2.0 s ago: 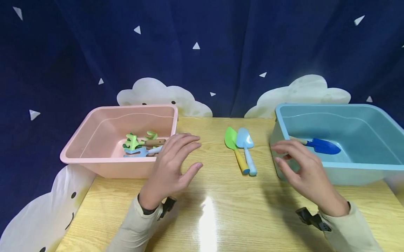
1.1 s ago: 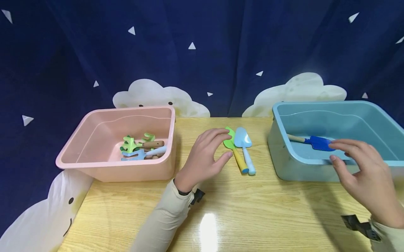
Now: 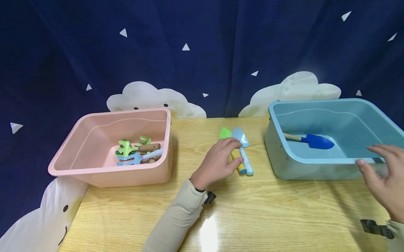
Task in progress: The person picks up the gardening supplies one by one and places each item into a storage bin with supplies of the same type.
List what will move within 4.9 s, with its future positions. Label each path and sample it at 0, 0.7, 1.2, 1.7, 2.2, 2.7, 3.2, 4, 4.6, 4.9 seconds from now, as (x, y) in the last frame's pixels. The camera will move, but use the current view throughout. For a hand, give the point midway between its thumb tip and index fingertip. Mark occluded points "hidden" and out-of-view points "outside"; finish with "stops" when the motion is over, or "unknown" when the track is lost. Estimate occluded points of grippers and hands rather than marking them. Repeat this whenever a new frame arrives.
left hand: (244, 152) (242, 160) (237, 161) (235, 157) (234, 155) (235, 154) (241, 155) (240, 155) (242, 156) (237, 155)
right hand: (368, 153) (355, 157) (353, 160) (350, 161) (346, 163) (342, 164) stops

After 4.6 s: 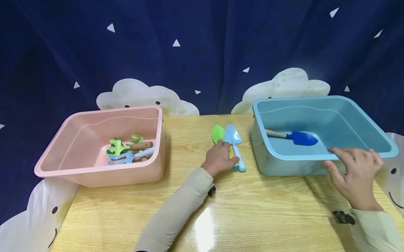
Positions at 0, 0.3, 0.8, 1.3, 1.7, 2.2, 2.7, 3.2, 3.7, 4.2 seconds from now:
green trowel with yellow handle: (221, 141) (220, 142) (215, 143) (214, 142) (214, 143) (210, 139) (207, 130) (215, 120) (229, 101) (244, 82)
left hand: (235, 153) (229, 152) (215, 149) (214, 147) (213, 148) (209, 146) (208, 139) (215, 131) (227, 115) (236, 97)

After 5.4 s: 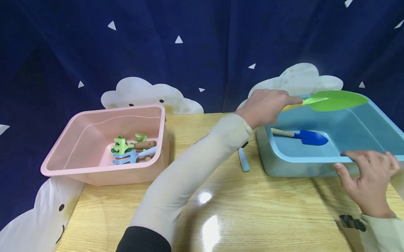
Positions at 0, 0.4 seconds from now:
green trowel with yellow handle: (316, 102) (333, 105)
left hand: (290, 107) (302, 112)

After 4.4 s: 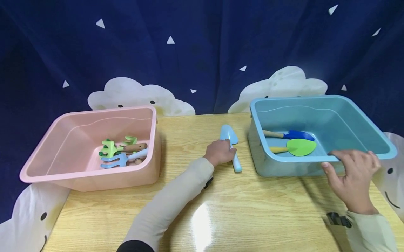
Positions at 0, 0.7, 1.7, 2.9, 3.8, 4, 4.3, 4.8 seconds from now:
light blue trowel: (231, 146) (230, 146) (227, 145) (228, 147) (225, 143) (223, 136) (222, 127) (227, 120)
left hand: (233, 151) (230, 155) (229, 150) (230, 153) (227, 149) (225, 143) (224, 135) (227, 128)

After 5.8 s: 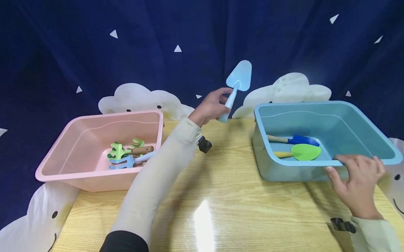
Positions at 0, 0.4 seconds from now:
light blue trowel: (235, 89) (265, 87)
left hand: (233, 100) (257, 100)

